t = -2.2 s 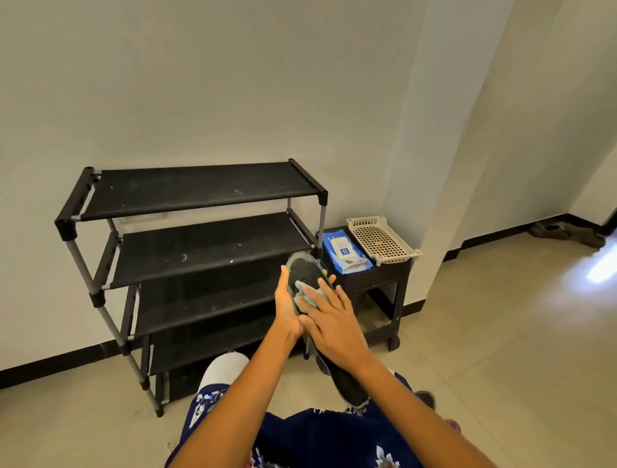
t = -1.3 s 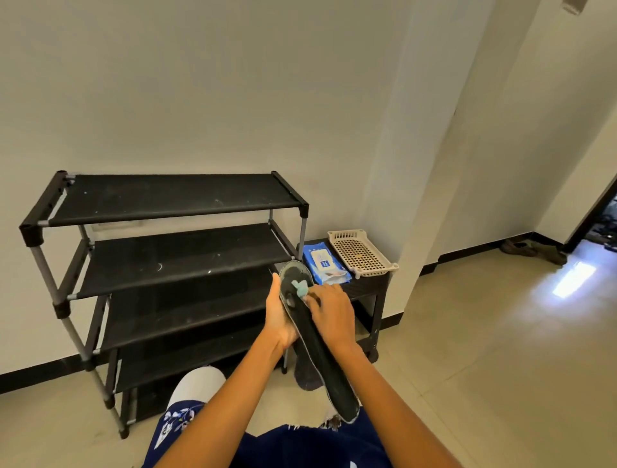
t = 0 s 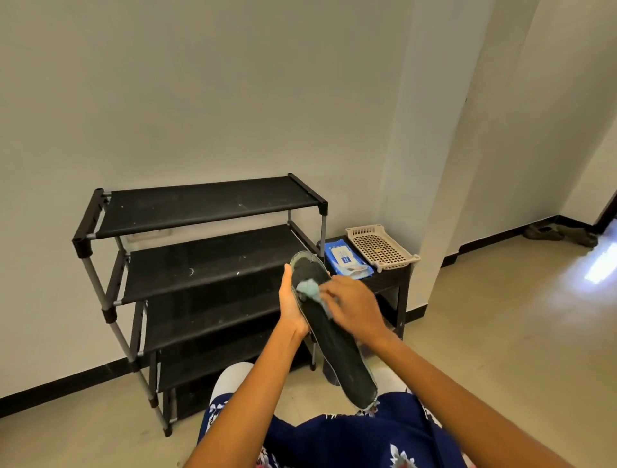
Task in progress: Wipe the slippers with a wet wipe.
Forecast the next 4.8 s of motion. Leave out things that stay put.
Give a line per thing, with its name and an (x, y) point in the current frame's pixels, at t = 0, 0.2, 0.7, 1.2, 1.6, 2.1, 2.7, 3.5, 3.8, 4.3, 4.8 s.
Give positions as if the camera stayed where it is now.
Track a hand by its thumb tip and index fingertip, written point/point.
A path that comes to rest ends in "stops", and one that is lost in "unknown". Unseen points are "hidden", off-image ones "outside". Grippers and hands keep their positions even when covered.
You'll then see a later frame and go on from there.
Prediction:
black insole with worn toe marks: (332, 332) (332, 330) (320, 334) (327, 324) (315, 296) (310, 297) (310, 291) (315, 305) stops
light blue wet wipe: (309, 290) (318, 277) (298, 311) (321, 289) (306, 286) (302, 303) (298, 292) (308, 273) (302, 281) (304, 274) (314, 293)
left hand: (292, 266)/(325, 271) (294, 263)/(326, 270) (284, 264)/(318, 274) (280, 261)/(319, 266) (296, 271)/(325, 274) (286, 264)/(327, 272) (287, 259)/(324, 268) (290, 269)/(324, 274) (288, 268)/(322, 273) (289, 270)/(321, 273) (285, 265)/(322, 276)
right hand: (322, 292)/(320, 290) (325, 284)/(320, 277) (301, 322)/(296, 318) (326, 296)/(325, 283) (312, 296)/(308, 293) (312, 313)/(310, 310) (303, 309)/(300, 301) (309, 287)/(306, 268) (306, 299)/(303, 276) (304, 290)/(301, 270) (316, 299)/(313, 283)

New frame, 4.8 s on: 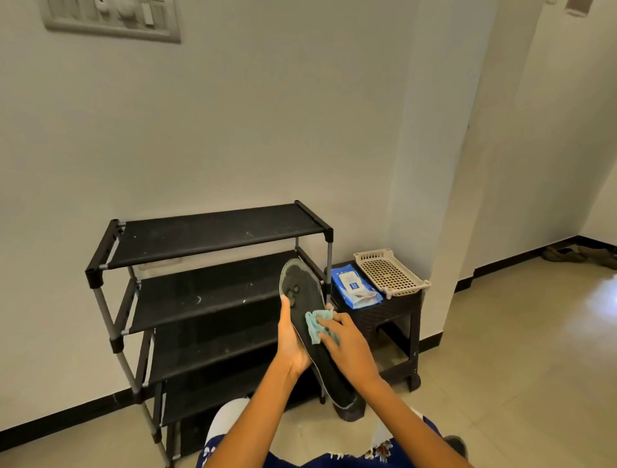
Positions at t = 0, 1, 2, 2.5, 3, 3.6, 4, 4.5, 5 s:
black insole with worn toe marks: (315, 334) (319, 335) (295, 322) (306, 327) (297, 312) (292, 300) (300, 306) (296, 298) (284, 299)
light blue wet wipe: (318, 324) (312, 312) (288, 338) (303, 313) (289, 312) (297, 310) (300, 318) (292, 322) (282, 332)
left hand: (288, 296)/(326, 306) (295, 307)/(328, 309) (271, 300)/(311, 307) (279, 302)/(316, 304) (267, 294)/(305, 300) (281, 298)/(317, 305) (286, 304)/(327, 309) (281, 295)/(321, 303) (270, 295)/(311, 306)
right hand: (320, 331)/(316, 313) (314, 323)/(312, 302) (295, 336)/(294, 340) (313, 313)/(308, 310) (301, 311)/(295, 303) (305, 313)/(304, 311) (305, 321)/(303, 321) (301, 328)/(295, 328) (294, 339)/(289, 338)

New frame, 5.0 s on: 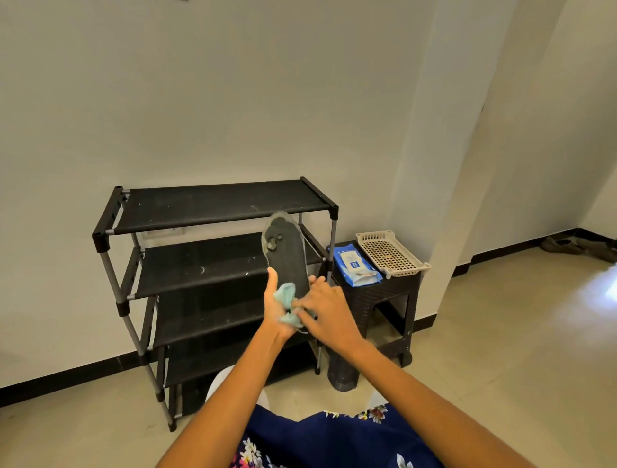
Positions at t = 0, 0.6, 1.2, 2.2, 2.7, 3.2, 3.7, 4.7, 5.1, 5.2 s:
black insole with worn toe marks: (289, 271) (295, 271) (296, 266) (293, 277) (290, 281) (290, 275) (276, 303) (267, 307) (262, 303) (259, 308)
light blue wet wipe: (286, 302) (301, 288) (295, 280) (295, 263) (281, 270) (284, 280) (272, 272) (258, 323) (247, 279) (242, 297)
left hand: (275, 266)/(315, 279) (279, 269)/(319, 278) (281, 265)/(320, 275) (275, 273)/(311, 274) (272, 278)/(304, 280) (270, 274)/(305, 281) (272, 302)/(291, 299) (253, 285)/(281, 293) (241, 277)/(277, 282) (232, 280)/(271, 285)
right hand: (298, 309)/(293, 308) (311, 293)/(307, 291) (309, 290)/(301, 277) (305, 267)/(304, 259) (294, 277)/(290, 264) (291, 291)/(288, 273) (290, 271)/(280, 265) (269, 325)/(270, 324) (258, 300)/(255, 288) (250, 330)/(244, 311)

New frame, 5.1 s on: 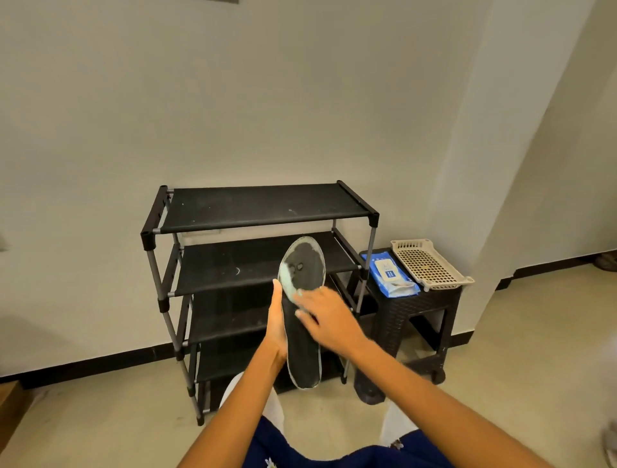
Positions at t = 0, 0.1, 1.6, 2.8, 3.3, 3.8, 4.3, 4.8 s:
black insole with worn toe marks: (302, 312) (298, 316) (314, 325) (315, 342) (309, 345) (312, 332) (316, 325) (339, 309)
light blue wet wipe: (288, 287) (283, 305) (303, 292) (308, 285) (305, 326) (308, 320) (320, 329) (345, 282)
left hand: (282, 284)/(317, 291) (272, 286)/(310, 293) (288, 279)/(319, 284) (301, 288)/(325, 295) (290, 294)/(321, 302) (289, 284)/(321, 291) (290, 278)/(326, 288) (314, 271)/(348, 274)
right hand: (299, 309)/(296, 296) (290, 340)/(284, 320) (317, 320)/(303, 310) (313, 305)/(301, 300) (315, 340)/(306, 337) (316, 335)/(305, 331) (319, 338)/(311, 329) (352, 292)/(350, 282)

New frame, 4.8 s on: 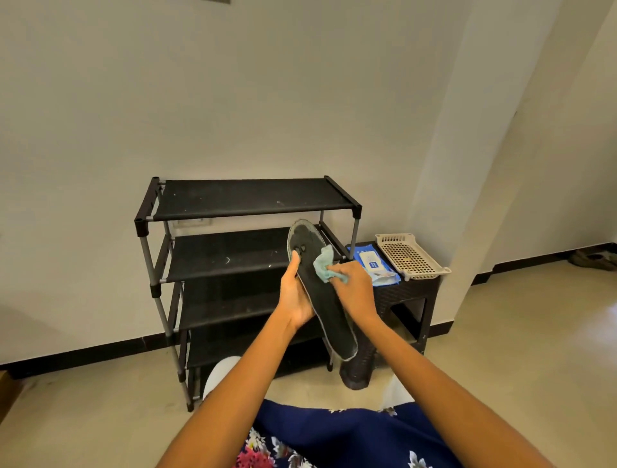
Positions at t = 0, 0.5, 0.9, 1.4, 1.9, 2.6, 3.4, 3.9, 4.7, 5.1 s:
black insole with worn toe marks: (320, 290) (320, 288) (319, 288) (317, 290) (332, 277) (324, 272) (328, 267) (333, 262) (370, 263) (393, 270)
light blue wet wipe: (326, 265) (321, 298) (317, 299) (316, 313) (334, 269) (326, 281) (329, 277) (339, 276) (372, 288) (393, 303)
left hand: (297, 255)/(329, 258) (301, 261)/(337, 272) (300, 258)/(338, 272) (299, 263)/(332, 277) (322, 264)/(347, 273) (308, 262)/(340, 273) (310, 255)/(342, 266) (318, 249)/(353, 262) (356, 249)/(388, 263) (380, 256)/(412, 269)
right hand: (332, 274)/(331, 265) (334, 298)/(326, 296) (322, 313)/(313, 307) (318, 314)/(318, 315) (342, 274)/(341, 269) (328, 292)/(323, 282) (336, 275)/(332, 271) (345, 280)/(342, 272) (375, 284)/(374, 281) (395, 297)/(395, 297)

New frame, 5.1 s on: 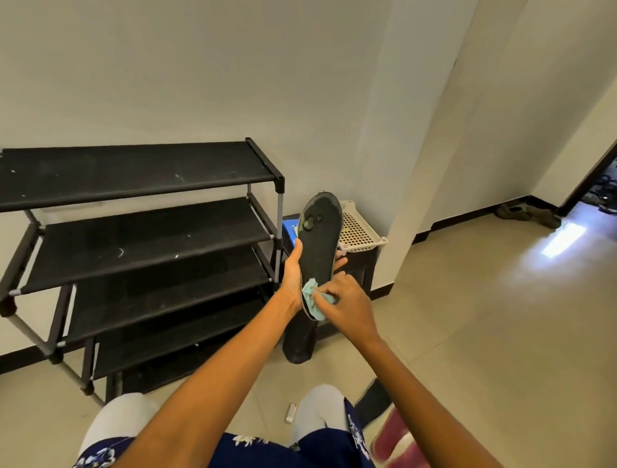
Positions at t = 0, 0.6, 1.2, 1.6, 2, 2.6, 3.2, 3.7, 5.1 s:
black insole with worn toe marks: (318, 256) (354, 274) (362, 295) (356, 346) (344, 372) stops
plain black insole with gray edge: (372, 401) (372, 401) (372, 401) (372, 401) (372, 401) (372, 399) (337, 343) (268, 301) (201, 277)
light blue wet wipe: (314, 298) (360, 276) (366, 303) (358, 350) (343, 375) (367, 418) (349, 351) (273, 313) (198, 329)
left hand: (302, 241)/(338, 253) (345, 257)/(367, 272) (361, 283)/(369, 297) (345, 343)/(348, 337) (340, 356)/(337, 363) (357, 414)/(354, 404) (338, 344)/(347, 356) (255, 294)/(284, 302) (188, 270)/(234, 283)
right hand: (316, 291)/(317, 290) (363, 273)/(361, 274) (368, 302)/(363, 301) (361, 349)/(357, 348) (344, 373)/(341, 375) (368, 422)/(364, 420) (353, 349)/(349, 353) (279, 306)/(268, 301) (194, 325)/(198, 322)

